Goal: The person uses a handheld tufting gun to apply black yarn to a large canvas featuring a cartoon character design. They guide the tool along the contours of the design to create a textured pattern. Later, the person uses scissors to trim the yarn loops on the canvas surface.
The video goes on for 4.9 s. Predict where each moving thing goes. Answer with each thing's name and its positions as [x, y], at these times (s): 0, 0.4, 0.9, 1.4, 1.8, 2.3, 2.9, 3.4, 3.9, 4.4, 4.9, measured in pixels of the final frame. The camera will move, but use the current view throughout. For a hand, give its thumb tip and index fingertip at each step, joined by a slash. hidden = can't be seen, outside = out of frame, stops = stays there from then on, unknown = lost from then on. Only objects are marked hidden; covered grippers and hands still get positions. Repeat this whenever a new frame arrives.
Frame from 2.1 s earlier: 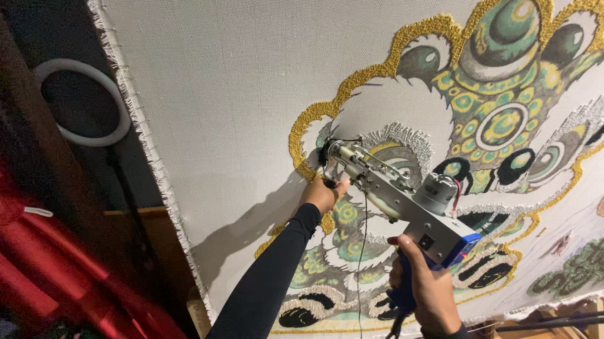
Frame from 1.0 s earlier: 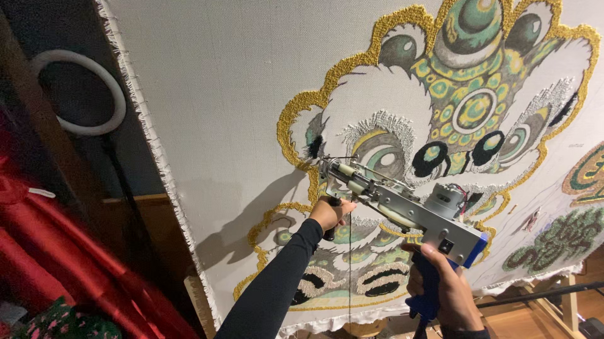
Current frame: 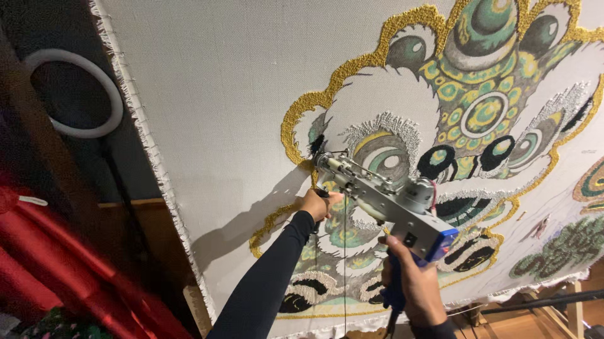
silver and blue tufting gun: [391, 207] [384, 202] [385, 198] [389, 194] [391, 192] [408, 201] [443, 209] [417, 216] [415, 217] [391, 207] [386, 200]
left hand: [341, 196]/[338, 198] [335, 185]/[325, 195] [333, 180]/[326, 190] [335, 177]/[329, 188] [337, 174]/[332, 184] [356, 187]/[351, 189] [374, 199]/[376, 203] [356, 211]/[354, 214] [356, 209]/[355, 211] [340, 196]/[327, 202] [335, 182]/[328, 195]
right hand: [391, 241]/[390, 244] [382, 232]/[378, 242] [383, 228]/[373, 238] [386, 224]/[376, 235] [387, 221]/[379, 234] [410, 235]/[402, 246] [465, 250]/[449, 270] [433, 252]/[411, 254] [429, 249]/[410, 254] [394, 240]/[390, 245] [383, 230]/[376, 242]

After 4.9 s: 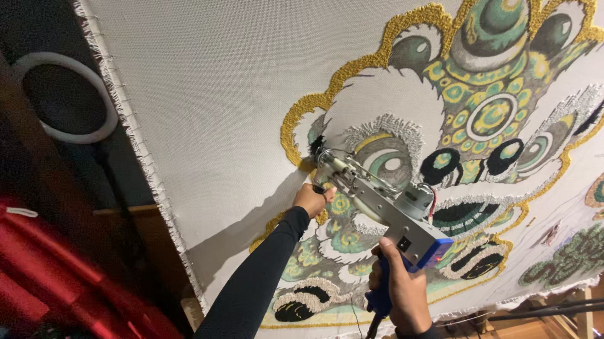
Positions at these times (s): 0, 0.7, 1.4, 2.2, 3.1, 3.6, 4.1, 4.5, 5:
silver and blue tufting gun: [388, 209] [393, 202] [414, 212] [430, 232] [415, 226] [386, 214] [392, 209] [391, 207] [399, 203]
left hand: [335, 189]/[328, 201] [338, 181]/[334, 191] [357, 195]/[353, 190] [367, 216]/[367, 218] [358, 211]/[357, 214] [329, 198]/[318, 208] [326, 188]/[307, 187] [329, 185]/[307, 186] [332, 181]/[311, 181]
right hand: [384, 242]/[377, 254] [388, 234]/[377, 243] [417, 252]/[397, 252] [447, 276]/[419, 272] [426, 263]/[403, 265] [381, 247]/[371, 255] [389, 240]/[378, 252] [388, 238]/[378, 251] [396, 235]/[382, 245]

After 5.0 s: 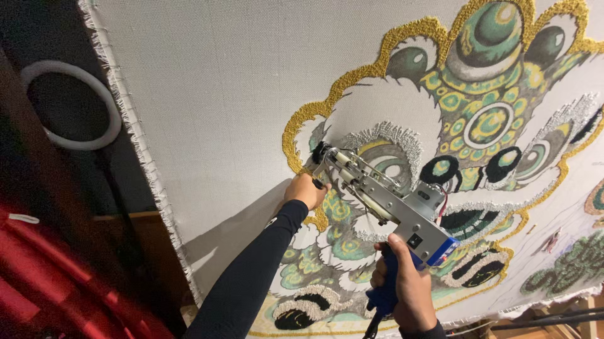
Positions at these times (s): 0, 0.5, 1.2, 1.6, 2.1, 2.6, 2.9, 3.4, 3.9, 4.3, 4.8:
silver and blue tufting gun: [396, 207] [402, 207] [448, 229] [428, 238] [419, 233] [429, 230] [423, 230] [421, 228] [387, 216] [393, 213] [391, 211]
left hand: [330, 186]/[310, 187] [337, 187]/[315, 187] [378, 211]/[377, 216] [363, 223]/[363, 228] [355, 222]/[353, 227] [358, 223]/[356, 226] [354, 221]/[349, 226] [354, 218]/[348, 223] [339, 204]/[331, 211] [338, 200]/[323, 208] [339, 194]/[330, 207]
right hand: [393, 238]/[379, 249] [398, 238]/[386, 249] [474, 280]/[441, 276] [446, 282]/[422, 280] [431, 264]/[422, 289] [450, 270]/[420, 270] [442, 266]/[413, 267] [438, 264]/[409, 267] [390, 249]/[377, 254] [394, 243]/[379, 255] [389, 242]/[382, 255]

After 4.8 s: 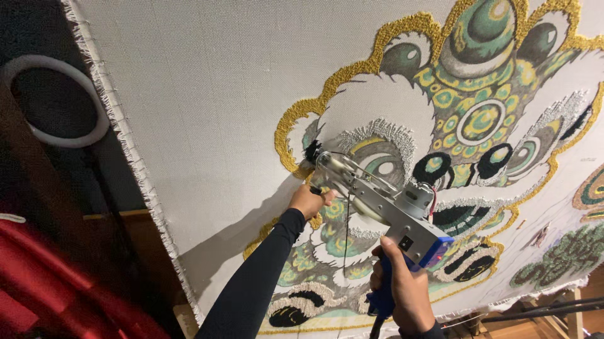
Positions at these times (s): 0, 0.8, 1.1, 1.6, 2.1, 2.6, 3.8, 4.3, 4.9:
silver and blue tufting gun: [387, 209] [390, 208] [394, 207] [435, 224] [430, 234] [444, 242] [432, 242] [430, 242] [421, 239]
left hand: [335, 192]/[326, 205] [338, 189]/[329, 203] [339, 190]/[333, 196] [363, 211]/[368, 215] [359, 223]/[356, 224] [326, 176]/[311, 176] [323, 164]/[300, 158] [322, 184]/[314, 195] [355, 235]/[354, 234]
right hand: [385, 242]/[378, 255] [387, 242]/[380, 253] [392, 240]/[381, 250] [461, 270]/[430, 267] [452, 279]/[420, 277] [462, 291]/[429, 285] [449, 292]/[420, 287] [450, 288]/[418, 285] [443, 283]/[413, 285]

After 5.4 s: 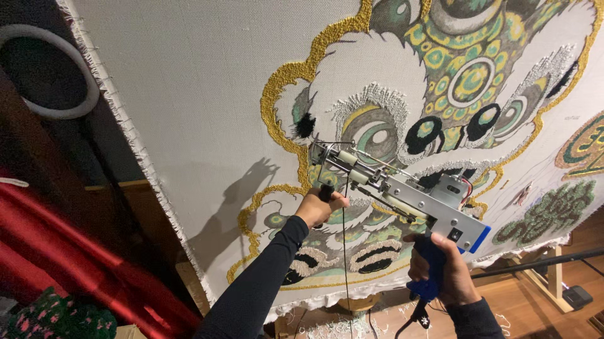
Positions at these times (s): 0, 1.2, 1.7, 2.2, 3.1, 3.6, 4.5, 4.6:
silver and blue tufting gun: [415, 198] [403, 190] [393, 186] [378, 179] [378, 176] [403, 183] [427, 176] [423, 174]
left hand: [348, 201]/[346, 204] [337, 194]/[341, 197] [332, 188]/[332, 193] [311, 165]/[298, 172] [314, 160]/[298, 164] [340, 174]/[336, 166] [354, 174]/[354, 173] [351, 172]/[351, 173]
right hand: [435, 235]/[405, 241] [419, 226]/[394, 234] [403, 221]/[387, 229] [377, 208]/[362, 221] [375, 204]/[363, 217] [408, 218]/[384, 220] [448, 219]/[417, 228] [447, 218]/[413, 219]

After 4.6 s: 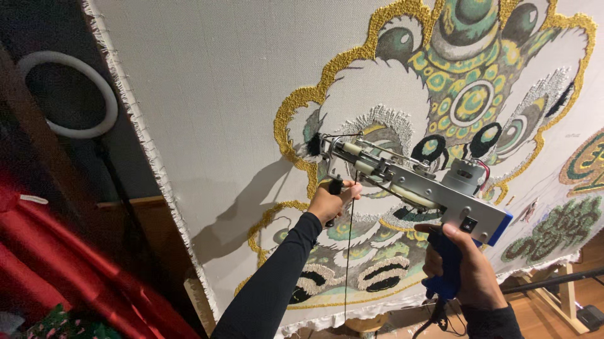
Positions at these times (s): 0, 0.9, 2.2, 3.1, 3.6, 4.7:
silver and blue tufting gun: [426, 188] [417, 176] [388, 157] [395, 159] [397, 160] [376, 125]
left hand: [358, 187]/[357, 189] [341, 179]/[344, 180] [322, 156]/[312, 164] [339, 166]/[338, 168] [338, 171]/[335, 174] [316, 136]/[314, 139]
right hand: [450, 229]/[418, 231] [435, 215]/[426, 241] [390, 192]/[378, 196] [398, 192]/[379, 199] [400, 195]/[382, 202] [370, 168]/[363, 175]

